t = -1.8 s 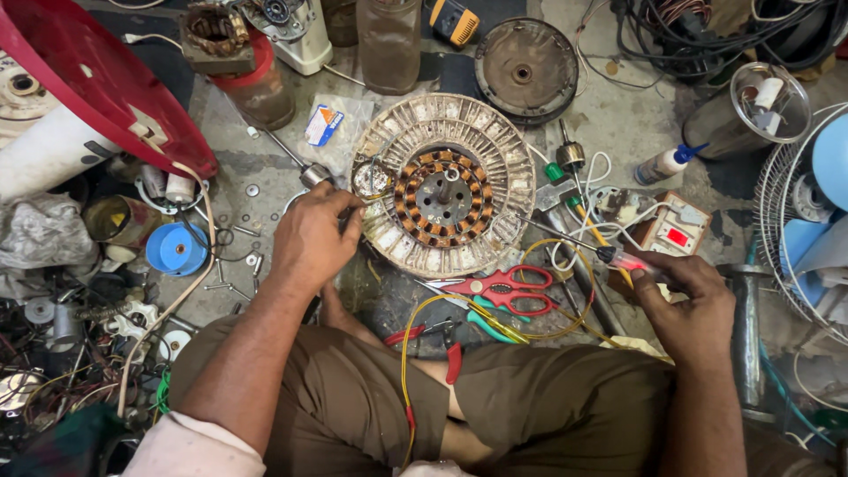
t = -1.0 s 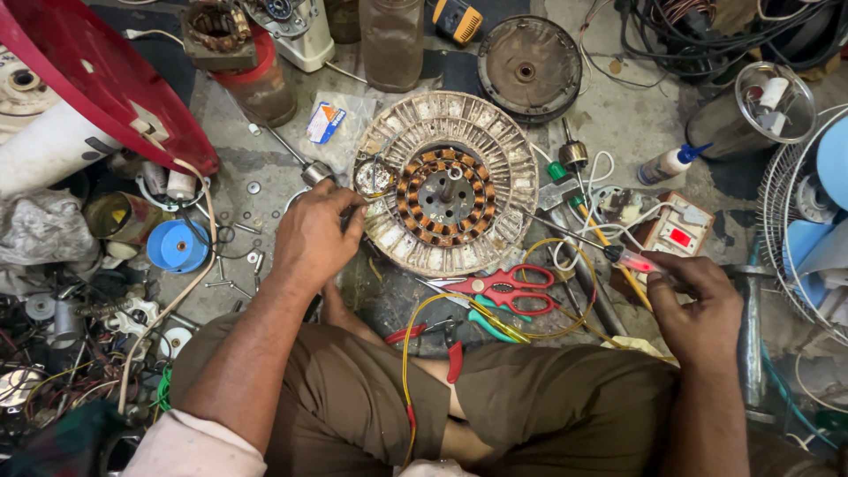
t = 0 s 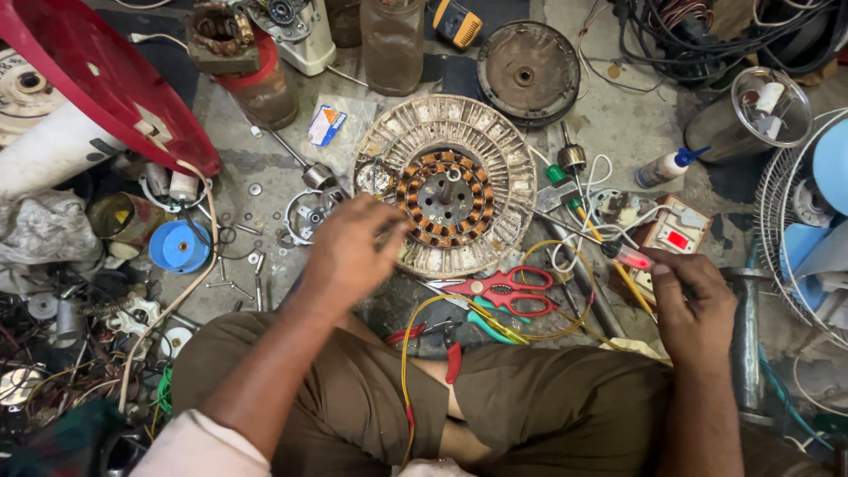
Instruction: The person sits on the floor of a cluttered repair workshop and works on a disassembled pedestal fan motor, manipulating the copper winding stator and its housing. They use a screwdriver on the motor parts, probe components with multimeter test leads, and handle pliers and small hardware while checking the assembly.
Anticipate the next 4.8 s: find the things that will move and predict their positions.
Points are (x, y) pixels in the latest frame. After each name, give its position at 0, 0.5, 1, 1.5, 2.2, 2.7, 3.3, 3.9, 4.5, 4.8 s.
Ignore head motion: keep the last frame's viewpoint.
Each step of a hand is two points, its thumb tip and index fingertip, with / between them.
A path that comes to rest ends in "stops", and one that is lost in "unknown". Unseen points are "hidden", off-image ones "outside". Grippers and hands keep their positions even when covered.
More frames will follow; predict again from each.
soldering iron with red glowing handle: (616, 250) (602, 246) (585, 243) (574, 244) (561, 250) (557, 254) (564, 262) (634, 253) stops
left hand: (400, 227)/(397, 217) (461, 221)/(450, 211) (466, 230)/(462, 223) (461, 231)/(460, 227) (467, 229)/(465, 222) (471, 233)/(468, 222) (466, 232)/(466, 221) (471, 231)/(464, 222) (468, 220)/(460, 216) (422, 209)/(422, 195)
right hand: (659, 267)/(652, 254) (647, 264)/(647, 251) (635, 264)/(636, 251) (623, 264)/(627, 250) (617, 283)/(616, 259) (616, 291)/(613, 269) (634, 313)/(617, 281) (674, 301)/(682, 285) (671, 299)/(675, 285) (660, 296)/(669, 281)

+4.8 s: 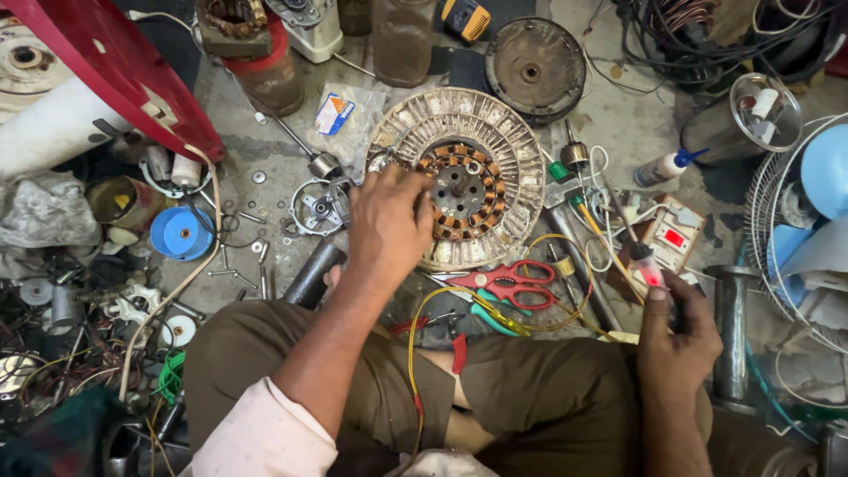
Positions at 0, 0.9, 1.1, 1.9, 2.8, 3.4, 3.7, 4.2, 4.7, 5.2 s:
soldering iron with red glowing handle: (641, 253) (658, 220) (633, 170) (573, 110) (581, 117) stops
yellow tester screwdriver: (493, 313) (493, 313) (493, 313) (493, 313) (493, 313) (484, 303) (440, 237) (409, 191) (475, 228) (542, 268)
left hand: (430, 201)/(429, 187) (447, 209)/(449, 189) (441, 204)/(441, 184) (300, 149)/(294, 135) (353, 144)/(349, 132) (403, 190)/(385, 133) (404, 190)/(394, 138) (404, 189)/(396, 138) (403, 196)/(383, 130) (401, 183)/(392, 149)
right hand: (657, 292)/(666, 278) (654, 263)/(675, 240) (637, 199)/(649, 175) (571, 131)/(596, 108) (505, 297)/(510, 297) (506, 313)/(504, 288) (456, 255)/(460, 225) (424, 206)/(428, 183) (513, 244)/(497, 229) (561, 291)/(557, 268)

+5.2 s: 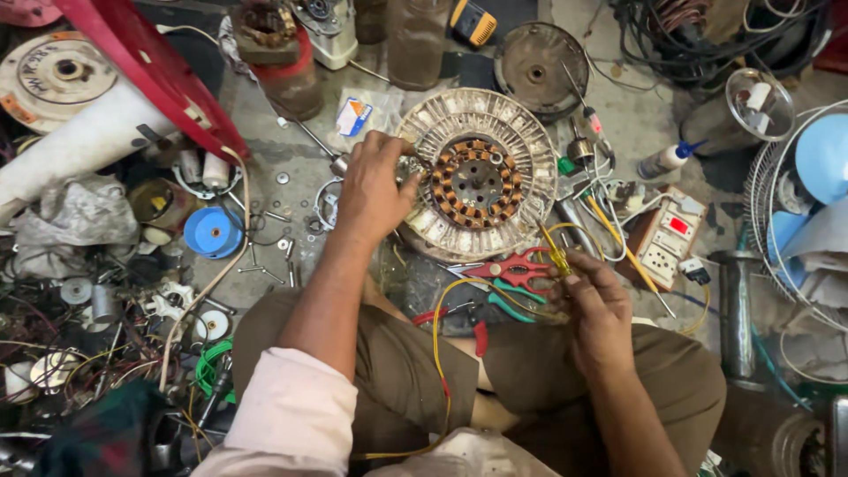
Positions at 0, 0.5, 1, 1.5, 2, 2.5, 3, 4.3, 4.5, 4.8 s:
yellow tester screwdriver: (556, 254) (545, 244) (537, 203) (523, 199) (526, 198) (528, 201) (524, 203) (545, 276) (531, 263) (528, 264)
left hand: (419, 179)/(410, 148) (473, 219)/(480, 198) (471, 217)/(491, 205) (476, 218)/(494, 205) (476, 219)/(495, 206) (477, 218)/(496, 207) (476, 215)/(497, 206) (527, 259)/(527, 236) (550, 279)/(533, 267) (547, 289)/(523, 274)
right hand: (573, 277)/(568, 256) (551, 261)/(556, 245) (564, 214)/(552, 200) (557, 210)/(545, 194) (556, 207)/(547, 192) (558, 208)/(550, 196) (557, 211)/(549, 198) (554, 299)/(555, 281) (533, 298)/(538, 280) (591, 239)/(588, 229)

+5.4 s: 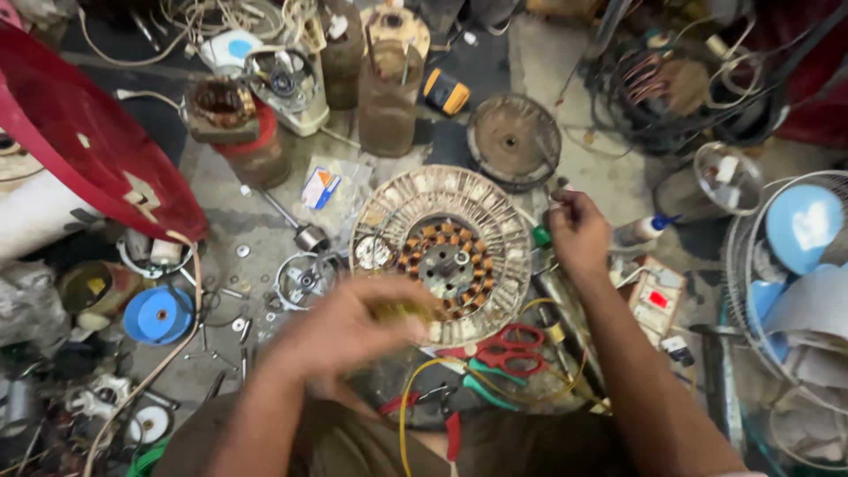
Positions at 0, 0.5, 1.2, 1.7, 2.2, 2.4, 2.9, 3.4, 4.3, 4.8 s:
soldering iron with red glowing handle: (556, 183) (556, 183) (556, 183) (556, 183) (556, 183) (562, 185) (650, 238) (563, 384) (567, 374) (566, 373)
yellow tester screwdriver: (401, 310) (352, 226) (365, 226) (372, 232) (384, 217) (401, 219) (405, 224) (393, 234) stops
left hand: (423, 323)/(430, 304) (362, 238)/(360, 228) (374, 237)/(369, 229) (377, 247)/(372, 235) (362, 250)/(362, 212) (374, 260)/(379, 221) (382, 253)/(385, 216) (355, 226)/(354, 202) stops
right hand: (551, 200)/(552, 185) (510, 306)/(521, 279) (510, 300)/(514, 294) (526, 314)/(525, 266) (555, 183)/(577, 157) (554, 175)/(563, 170) (645, 245)/(652, 236) (567, 395)/(585, 382) (572, 386)/(590, 373) (570, 386)/(586, 371)

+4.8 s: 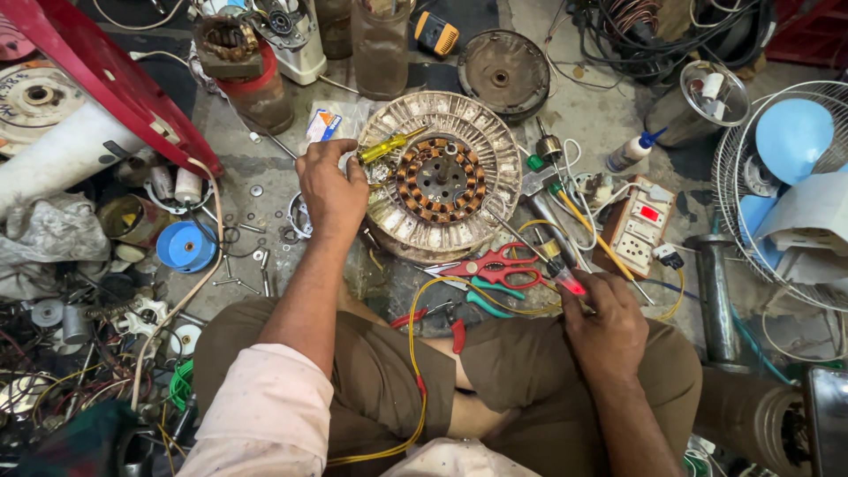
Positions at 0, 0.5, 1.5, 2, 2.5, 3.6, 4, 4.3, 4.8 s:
soldering iron with red glowing handle: (556, 269) (558, 271) (535, 199) (532, 198) (534, 199) (520, 193) (520, 186) stops
left hand: (354, 159)/(354, 138) (356, 155)/(356, 136) (380, 157)/(378, 136) stops
right hand: (563, 290)/(577, 273) (565, 290)/(580, 275) (607, 221)/(587, 196) (611, 215)/(585, 191) (621, 213)/(585, 185) (612, 192)/(581, 176) (617, 186)/(588, 166) (627, 181)/(592, 167) (630, 174)/(586, 161)

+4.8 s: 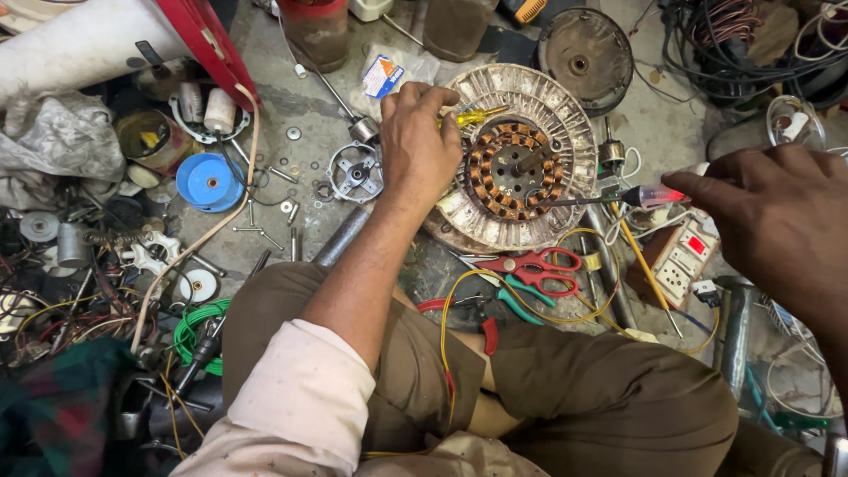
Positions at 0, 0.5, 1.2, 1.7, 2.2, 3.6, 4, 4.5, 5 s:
soldering iron with red glowing handle: (632, 196) (630, 197) (633, 198) (629, 204) (629, 204) (635, 234) (625, 245) (628, 255) (660, 266)
left hand: (448, 120)/(452, 101) (450, 120)/(454, 101) (451, 122)/(455, 102) (451, 124)/(454, 103) (452, 124)/(455, 103) (527, 202)/(525, 192) stops
right hand: (720, 202)/(674, 177) (716, 200)/(677, 181) (707, 202)/(675, 180) (702, 213)/(672, 186) (703, 215)/(675, 189) (682, 266)/(680, 238) (666, 285)/(666, 257) (664, 295)/(665, 275) (680, 303)/(692, 293)

